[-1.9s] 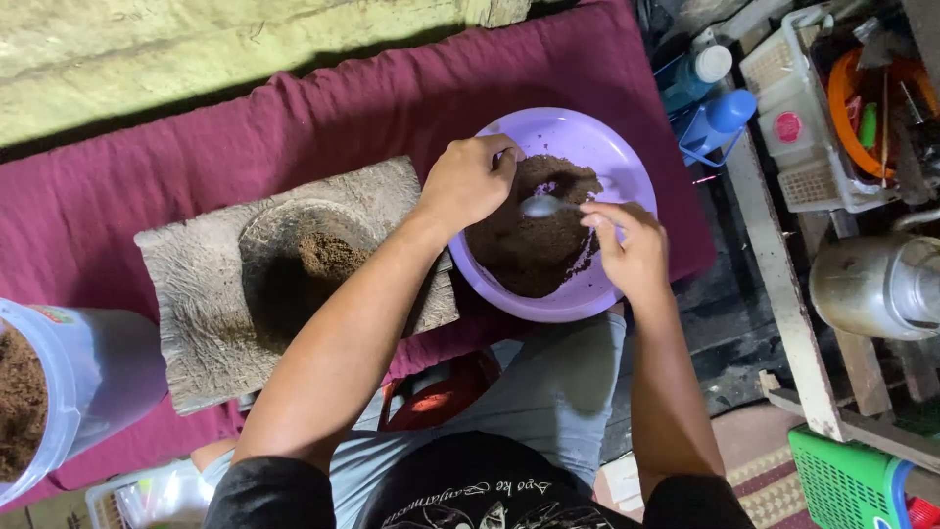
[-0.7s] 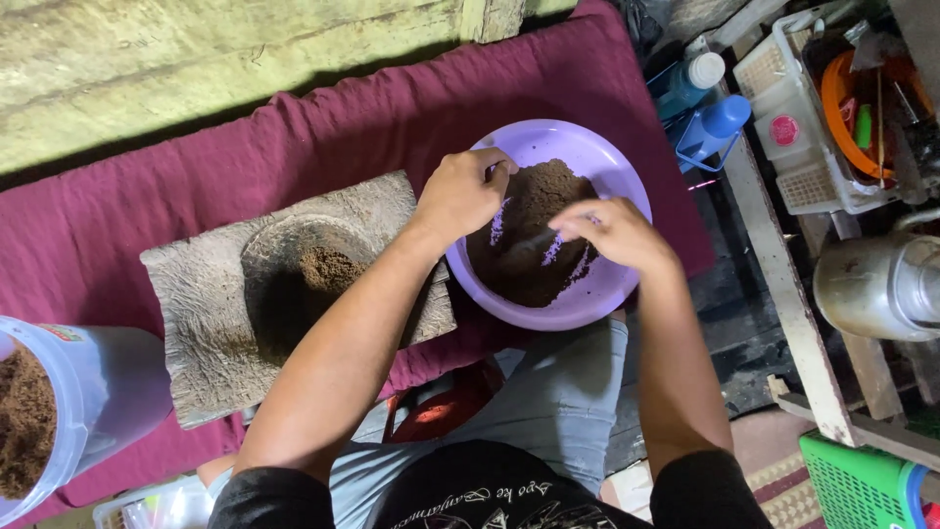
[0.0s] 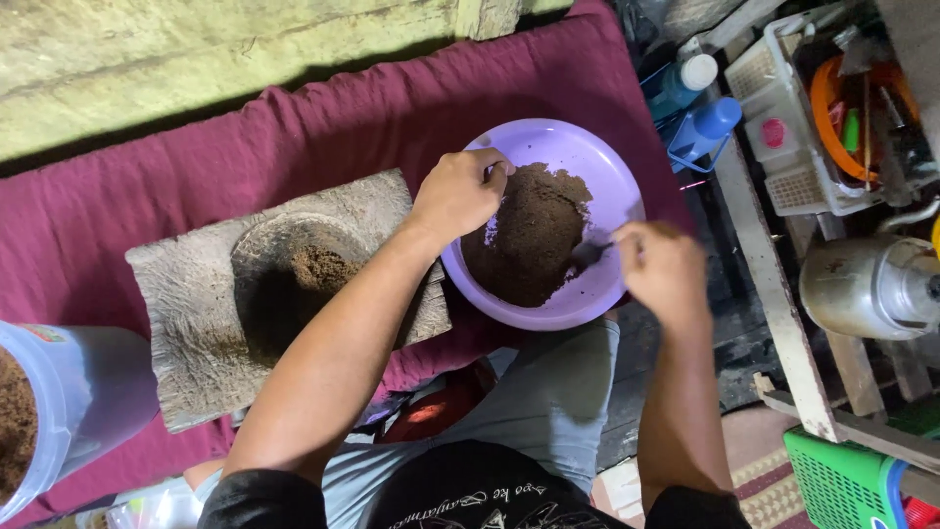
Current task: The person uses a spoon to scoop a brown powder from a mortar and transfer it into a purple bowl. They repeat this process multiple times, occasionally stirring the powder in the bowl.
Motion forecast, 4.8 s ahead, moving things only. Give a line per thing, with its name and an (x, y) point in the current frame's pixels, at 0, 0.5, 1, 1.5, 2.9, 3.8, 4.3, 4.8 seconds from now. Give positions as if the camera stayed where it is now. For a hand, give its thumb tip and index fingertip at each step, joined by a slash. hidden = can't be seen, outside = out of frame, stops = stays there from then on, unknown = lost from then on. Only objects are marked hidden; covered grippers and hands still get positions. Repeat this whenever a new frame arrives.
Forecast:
metal spoon: (607, 245) (554, 284) (587, 165) (585, 203) (324, 266) (309, 290) (330, 262) (315, 252)
left hand: (501, 173)/(515, 175) (496, 168)/(510, 169) (499, 169)/(513, 171) (498, 168)/(511, 171) (131, 290)/(165, 275) (166, 311)/(186, 294) stops
right hand: (622, 240)/(618, 242) (551, 285)/(544, 285) (598, 182)/(591, 169) (606, 213)/(595, 206) (369, 256)/(349, 255) (321, 279)/(311, 294) (332, 259)/(316, 258) (329, 248)/(314, 247)

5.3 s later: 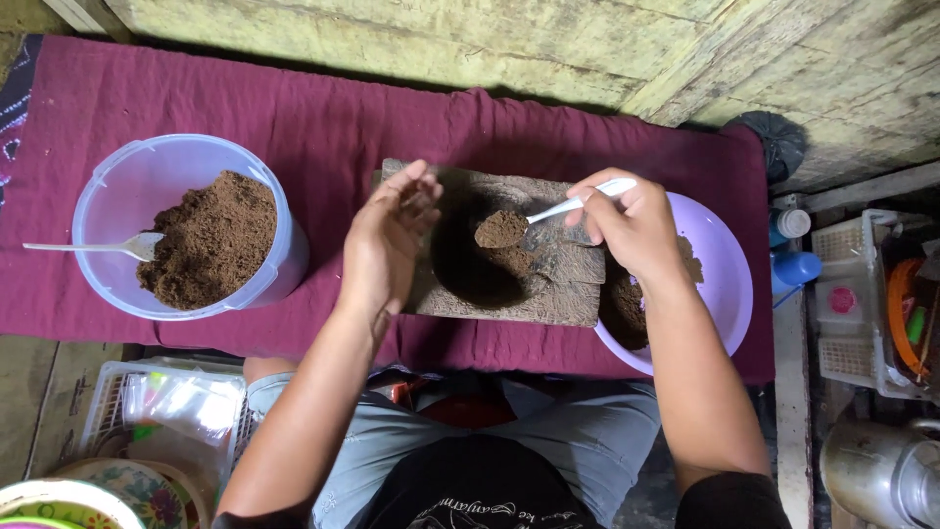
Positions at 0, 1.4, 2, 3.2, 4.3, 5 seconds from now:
metal spoon: (552, 212) (705, 324) (699, 298) (718, 304) (708, 324) (697, 318)
left hand: (398, 196)/(423, 162) (677, 228)/(681, 218) (674, 193)/(683, 188) (676, 198)/(679, 205) (627, 235)/(617, 235) (629, 232)/(619, 233)
right hand: (584, 195)/(568, 194) (721, 331)/(711, 321) (715, 318)/(707, 309) (735, 316)/(729, 308) (722, 321)/(712, 319) (708, 319)/(699, 319)

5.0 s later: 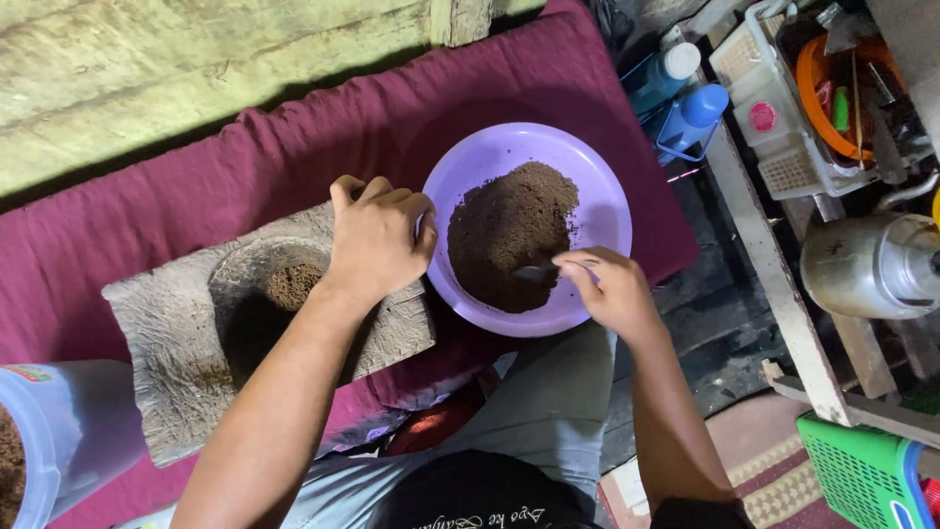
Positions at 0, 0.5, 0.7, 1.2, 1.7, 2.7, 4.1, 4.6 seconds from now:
metal spoon: (555, 266) (531, 200) (558, 202) (429, 228) (268, 342) (249, 323) (236, 294) (258, 277)
left hand: (428, 219)/(423, 222) (427, 220)/(422, 225) (428, 219)/(423, 222) (205, 275)/(240, 244) (150, 344)/(166, 316) (142, 346)/(164, 324) stops
right hand: (565, 261)/(558, 265) (555, 215)/(538, 206) (590, 205)/(578, 215) (465, 201)/(448, 205) (268, 341)/(265, 350) (244, 317)/(258, 335) (261, 289)/(236, 289) (279, 272)/(254, 278)

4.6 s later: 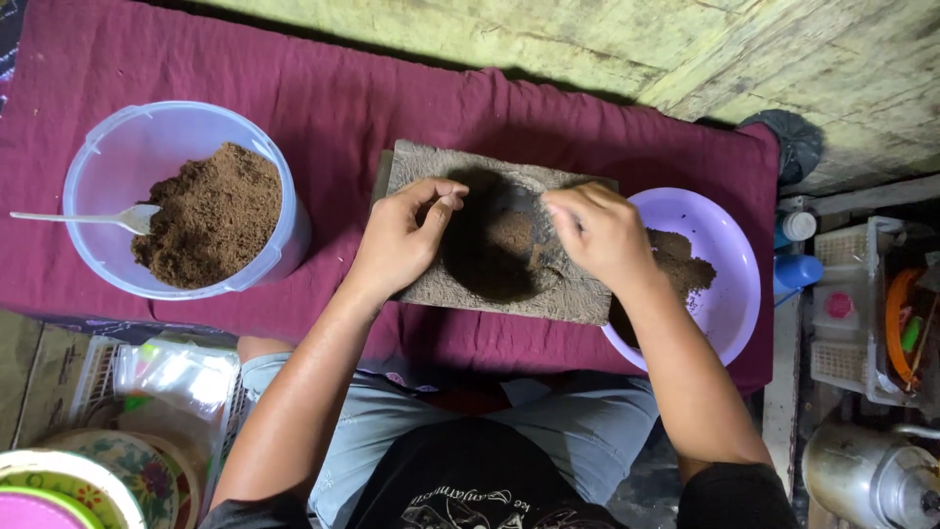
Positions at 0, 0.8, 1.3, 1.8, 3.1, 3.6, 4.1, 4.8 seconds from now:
metal spoon: (540, 198) (548, 206) (570, 190) (747, 217) (729, 293) (752, 277) (742, 310) (708, 232)
left hand: (449, 198)/(466, 195) (417, 166)/(448, 146) (456, 187)/(517, 161) (620, 176)/(690, 170) (712, 228)/(707, 214) (724, 229)/(719, 220) (734, 229)/(721, 222) (578, 172)/(598, 160)
right hand: (559, 204)/(538, 198) (585, 181)/(565, 184) (608, 161)/(587, 163) (806, 197)/(786, 196) (744, 304)/(734, 298) (759, 291)/(751, 286) (758, 319)/(745, 316) (770, 229)/(749, 227)

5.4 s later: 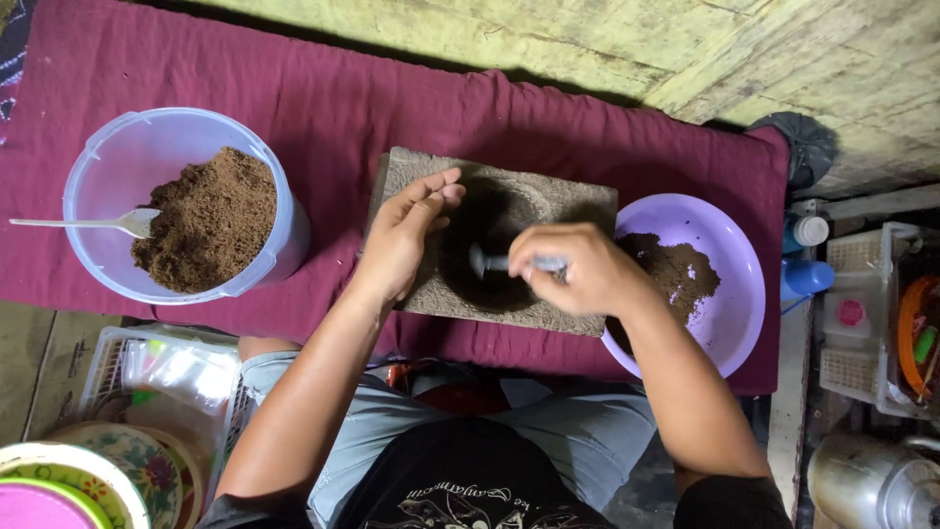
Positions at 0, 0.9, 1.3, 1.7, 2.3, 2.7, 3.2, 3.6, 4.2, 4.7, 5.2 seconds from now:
metal spoon: (508, 263) (530, 212) (529, 240) (528, 241) (572, 202) (561, 207) (640, 217) (796, 266) (785, 308) (738, 270) (688, 330)
left hand: (439, 196)/(455, 171) (443, 197)/(458, 172) (444, 200)/(459, 173) (441, 198)/(456, 170) (434, 193)/(491, 175) (447, 198)/(513, 180) (517, 190)/(587, 180) (669, 203)/(737, 214) (659, 227)/(654, 226) (614, 217)/(622, 193) (612, 219)/(623, 195)
right hand: (526, 271)/(512, 276) (546, 225)/(530, 220) (531, 238)/(525, 243) (549, 228)/(536, 232) (604, 180)/(591, 184) (591, 189)/(578, 196) (674, 199)/(663, 202) (843, 256)/(831, 255) (803, 333)/(793, 322) (741, 285)/(734, 282) (684, 334)/(678, 327)

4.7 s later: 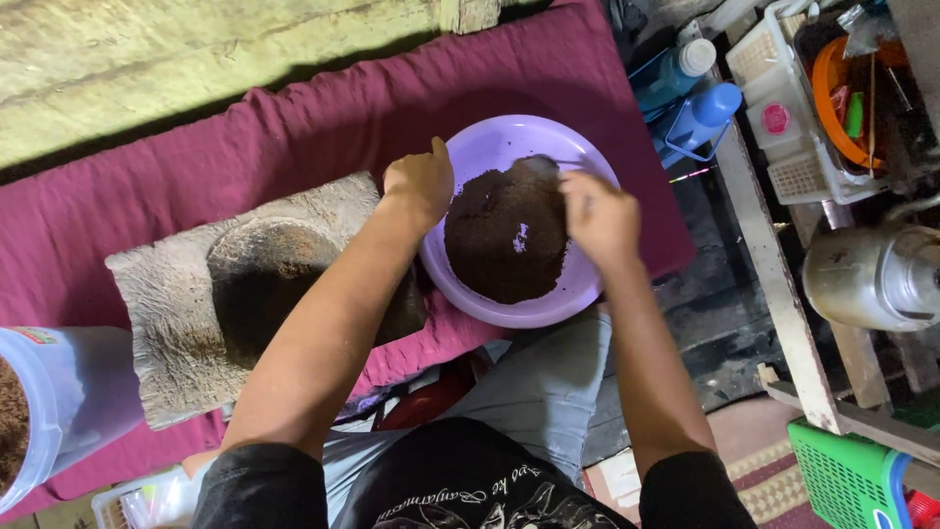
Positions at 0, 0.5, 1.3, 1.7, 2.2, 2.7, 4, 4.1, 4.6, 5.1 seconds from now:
metal spoon: (560, 173) (527, 267) (574, 200) (556, 275) (525, 175) (564, 251) (568, 185) (573, 225) (536, 213) (570, 147)
right hand: (569, 188)/(562, 188) (525, 273)/(516, 269) (584, 206)/(576, 205) (561, 279)/(555, 281) (532, 178)/(514, 172) (572, 243)/(565, 245) (576, 202)/(568, 202) (580, 226)/(574, 232) (554, 216)/(538, 213) (587, 167)/(568, 161)

